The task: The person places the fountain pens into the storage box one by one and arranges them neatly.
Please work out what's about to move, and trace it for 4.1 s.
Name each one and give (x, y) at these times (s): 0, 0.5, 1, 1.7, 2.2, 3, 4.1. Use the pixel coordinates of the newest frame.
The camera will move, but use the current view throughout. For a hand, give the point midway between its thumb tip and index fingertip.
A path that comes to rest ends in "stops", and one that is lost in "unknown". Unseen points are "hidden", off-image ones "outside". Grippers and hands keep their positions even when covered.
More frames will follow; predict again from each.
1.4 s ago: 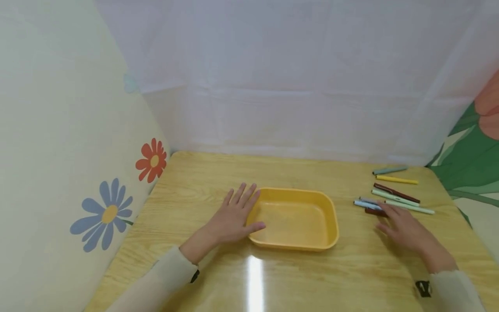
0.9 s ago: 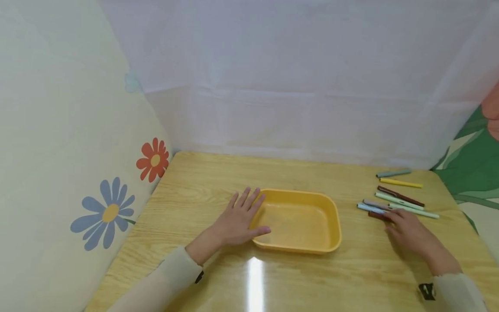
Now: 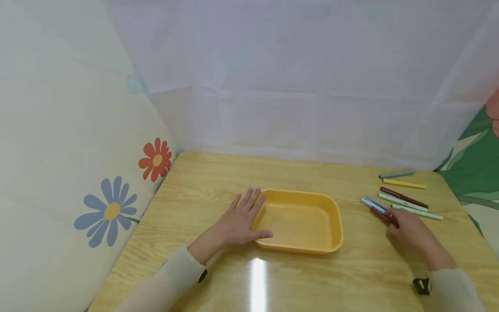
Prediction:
dark red fountain pen: (387, 220) (381, 220) (358, 218) (330, 215) (308, 214) (281, 216) (268, 220)
left hand: (252, 211) (246, 206) (239, 202) stops
right hand: (369, 219) (359, 211) (338, 207) (312, 202) (290, 204) (263, 209) (250, 215)

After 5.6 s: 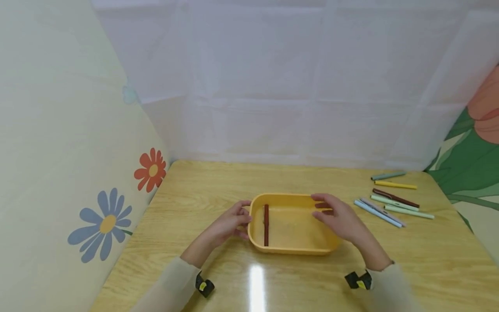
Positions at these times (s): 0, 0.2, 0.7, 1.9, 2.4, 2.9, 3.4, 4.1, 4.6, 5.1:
light blue fountain pen: (377, 214) (377, 214) (377, 214) (373, 216) (369, 214) (363, 214) (351, 211) (333, 213) (321, 214) (309, 216)
right hand: (296, 203) (315, 199) (340, 205) (353, 213) (348, 212) (343, 201) (334, 198) (315, 197) (304, 200) (292, 202)

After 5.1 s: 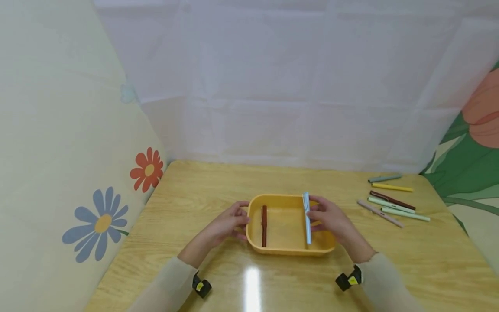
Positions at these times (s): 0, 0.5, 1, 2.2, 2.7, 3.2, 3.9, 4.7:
light blue fountain pen: (307, 218) (298, 221) (290, 223) (274, 226) stops
right hand: (290, 204) (281, 207) (273, 210) (257, 217) (255, 219) (256, 218) (267, 211) (331, 196)

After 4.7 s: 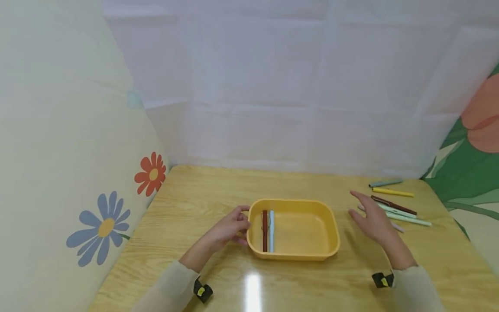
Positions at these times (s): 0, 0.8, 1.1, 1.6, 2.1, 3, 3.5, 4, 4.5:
pale lilac fountain pen: (381, 219) (379, 218) (378, 218) (373, 222) (365, 222) (350, 220) (333, 218) (322, 217) (310, 220)
right hand: (332, 200) (349, 213) (351, 212) (351, 218) (344, 215) (330, 210) (315, 207) (304, 208) (292, 211)

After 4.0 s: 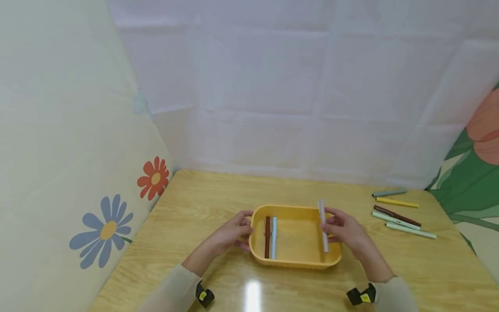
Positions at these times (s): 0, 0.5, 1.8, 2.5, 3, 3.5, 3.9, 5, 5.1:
pale lilac fountain pen: (324, 225) (311, 228) (290, 235) (285, 237) stops
right hand: (305, 215) (293, 218) (272, 228) (267, 231) (264, 232) (267, 227) (272, 226) (327, 220) (332, 221)

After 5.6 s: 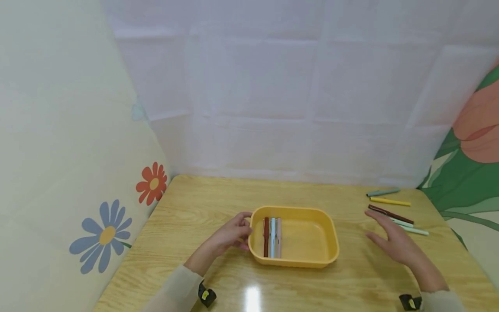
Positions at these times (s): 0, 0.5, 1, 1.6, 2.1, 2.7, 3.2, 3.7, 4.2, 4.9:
pale green fountain pen: (405, 228) (405, 228) (405, 228) (404, 228) (402, 227) (400, 232) (392, 229) (384, 227) (371, 223) (349, 222)
right hand: (347, 221) (363, 224) (376, 227) (376, 228) (378, 228) (378, 229) (374, 228) (363, 219) (351, 214) (331, 213)

